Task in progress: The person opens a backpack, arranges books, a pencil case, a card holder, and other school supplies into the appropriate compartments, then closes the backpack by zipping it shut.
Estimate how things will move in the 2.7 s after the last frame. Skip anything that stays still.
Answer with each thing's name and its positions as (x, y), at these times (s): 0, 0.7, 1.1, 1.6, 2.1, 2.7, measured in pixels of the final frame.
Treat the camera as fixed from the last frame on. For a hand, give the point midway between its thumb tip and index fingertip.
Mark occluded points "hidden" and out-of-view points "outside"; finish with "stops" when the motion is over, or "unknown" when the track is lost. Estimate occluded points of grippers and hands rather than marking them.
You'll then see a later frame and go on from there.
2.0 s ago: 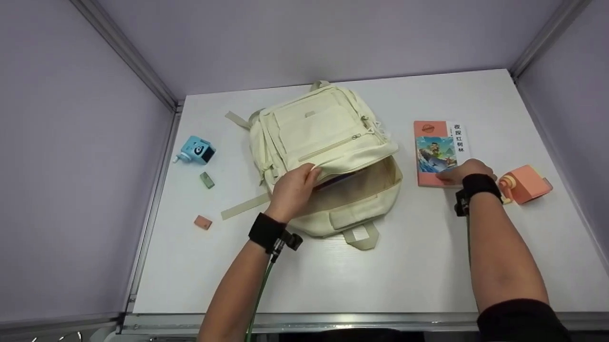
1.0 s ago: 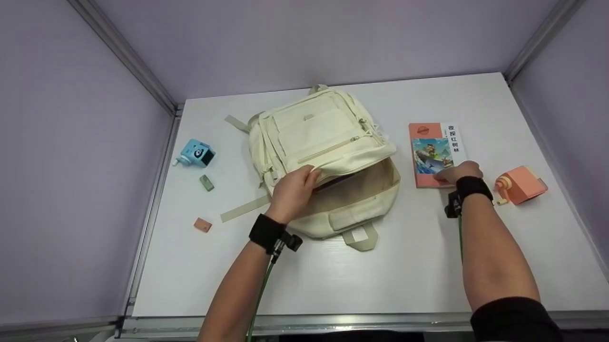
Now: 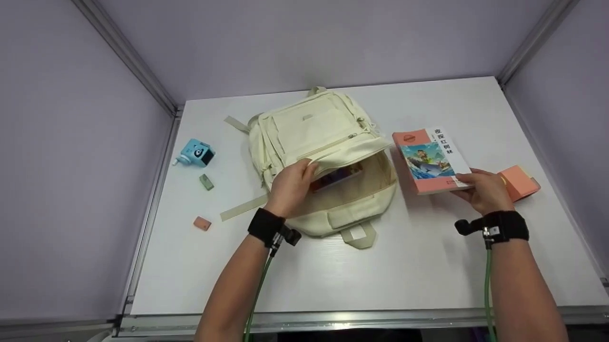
pink and white illustrated book: (431, 161) (377, 183) (340, 181) (334, 179) (332, 181) hidden
left hand: (314, 169) (315, 168) (315, 170) (313, 172) (315, 173) (329, 198)
right hand: (457, 170) (401, 180) (361, 163) (353, 152) (390, 157) (385, 162)

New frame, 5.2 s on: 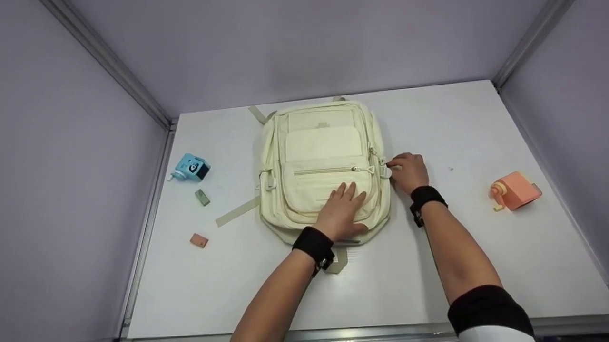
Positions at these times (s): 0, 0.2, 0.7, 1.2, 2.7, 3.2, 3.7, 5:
right hand: (388, 166) (387, 165) (387, 164) (386, 164) (395, 187) (394, 189) (393, 189) (394, 217)

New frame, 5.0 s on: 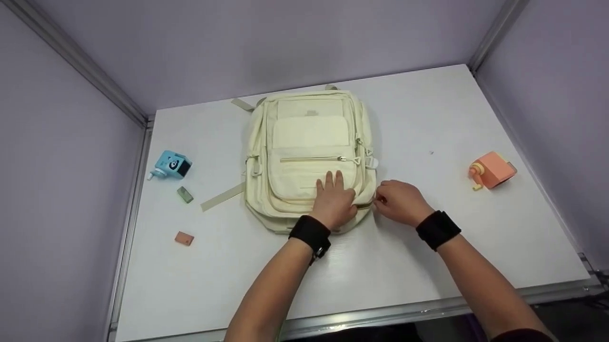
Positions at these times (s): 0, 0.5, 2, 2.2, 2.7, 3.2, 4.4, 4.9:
left hand: (352, 203) (353, 205) (331, 194) (334, 198) (318, 202) (327, 196) (325, 196) (312, 199)
right hand: (378, 202) (370, 211) (365, 210) (359, 211) (359, 208) (372, 203) (337, 211) (342, 210)

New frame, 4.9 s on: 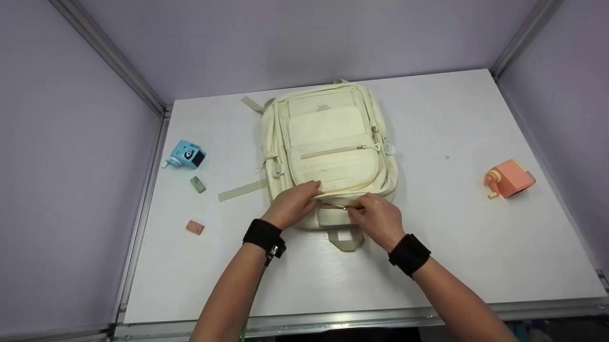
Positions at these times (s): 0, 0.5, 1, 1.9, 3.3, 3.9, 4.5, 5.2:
left hand: (322, 196) (324, 195) (325, 197) (322, 208) (311, 213) (303, 210) (305, 213) (295, 212)
right hand: (351, 209) (345, 209) (327, 210) (327, 209) (333, 199) (333, 201) (318, 200) (318, 199)

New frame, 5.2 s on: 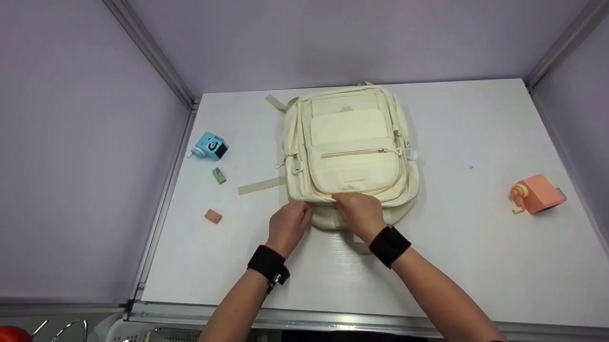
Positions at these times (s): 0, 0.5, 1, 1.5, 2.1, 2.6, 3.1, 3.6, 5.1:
left hand: (310, 210) (295, 208) (293, 209) (290, 205) (285, 197) (284, 191) (281, 180) (280, 164) (280, 166)
right hand: (334, 199) (326, 198) (302, 201) stops

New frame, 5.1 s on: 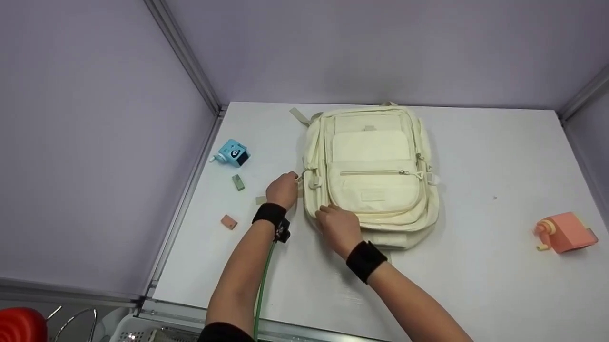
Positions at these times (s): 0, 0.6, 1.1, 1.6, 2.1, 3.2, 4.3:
left hand: (298, 179) (324, 193) (358, 210) (354, 215) (384, 205) stops
right hand: (321, 219) (371, 200) (404, 206) (401, 210) (401, 210) (424, 164) (425, 163)

